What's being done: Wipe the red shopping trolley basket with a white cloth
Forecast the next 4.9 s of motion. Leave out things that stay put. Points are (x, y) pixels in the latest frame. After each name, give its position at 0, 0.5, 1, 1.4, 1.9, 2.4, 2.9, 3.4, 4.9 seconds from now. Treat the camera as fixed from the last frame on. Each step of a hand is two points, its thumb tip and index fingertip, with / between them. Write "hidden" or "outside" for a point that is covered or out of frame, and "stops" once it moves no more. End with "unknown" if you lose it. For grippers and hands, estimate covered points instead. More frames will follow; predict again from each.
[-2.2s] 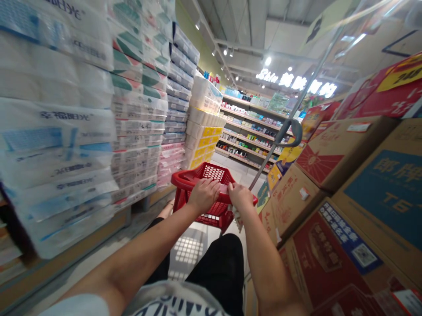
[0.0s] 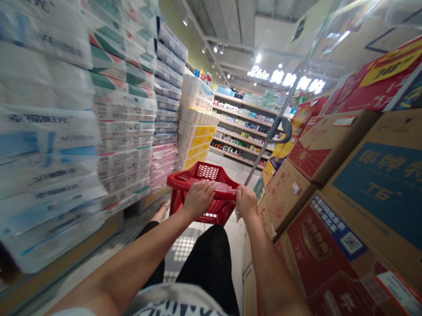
white cloth: (238, 213) (239, 215) (241, 216) (240, 199) (244, 214) (240, 205) (242, 213) (246, 217) (242, 215)

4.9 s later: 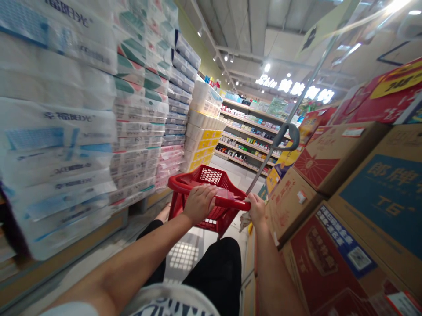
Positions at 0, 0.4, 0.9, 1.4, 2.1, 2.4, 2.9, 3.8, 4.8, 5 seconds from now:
white cloth: (245, 220) (245, 219) (242, 220) (239, 221) (235, 223) hidden hidden hidden (239, 221) hidden
right hand: (251, 195)/(248, 201) (250, 197)/(246, 202) (247, 196)/(243, 201) (243, 200)/(238, 200) (235, 189)/(235, 193) (235, 197)/(233, 195) (235, 196)/(233, 195) (236, 194)/(234, 196) stops

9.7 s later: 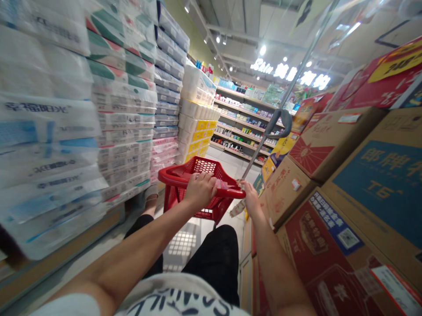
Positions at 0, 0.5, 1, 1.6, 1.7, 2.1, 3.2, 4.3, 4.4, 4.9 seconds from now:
white cloth: (238, 207) (242, 210) (245, 213) (243, 206) (240, 205) (237, 198) (240, 213) (228, 210) stops
right hand: (251, 182)/(246, 184) (244, 182)/(238, 187) (238, 184)/(236, 194) (233, 181)/(231, 186) (237, 181)/(233, 186) (247, 187)/(241, 188) (250, 190)/(246, 191) (220, 185)/(220, 188) stops

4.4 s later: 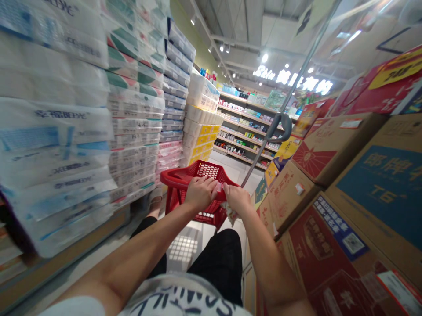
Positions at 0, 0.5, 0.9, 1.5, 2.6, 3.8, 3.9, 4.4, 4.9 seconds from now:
red shopping trolley: (204, 192) (203, 193) (203, 192) (203, 192) (205, 191) (209, 187) (208, 187) (205, 185) (198, 185)
white cloth: (231, 212) (231, 213) (225, 210) (226, 210) (228, 188) (229, 201) (228, 200) (222, 198) (217, 196)
left hand: (218, 188)/(219, 183) (218, 188)/(219, 183) (218, 188)/(219, 183) (219, 187)/(220, 182) (221, 186)/(222, 181) (222, 183)/(223, 177) (221, 182)/(222, 176) (212, 177)/(214, 173) (201, 170)/(203, 167)
right hand: (225, 186)/(225, 191) (225, 187)/(226, 193) (227, 189)/(228, 192) (229, 187)/(229, 191) (231, 185)/(231, 190) (231, 179)/(231, 184) (230, 179)/(230, 184) unknown

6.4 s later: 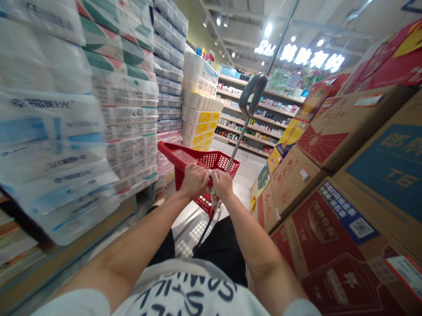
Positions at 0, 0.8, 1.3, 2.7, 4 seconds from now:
red shopping trolley: (203, 176) (212, 174) stops
white cloth: (214, 195) (203, 177) (205, 177) (212, 189) (209, 173)
left hand: (208, 174)/(208, 178) (199, 168)/(199, 175) (205, 175)/(206, 173) (198, 169)/(197, 178) (206, 173)/(203, 179)
right hand: (213, 170)/(212, 179) (201, 185)/(203, 175) (203, 188)/(206, 173) (218, 187)/(210, 178) (217, 172)/(210, 166)

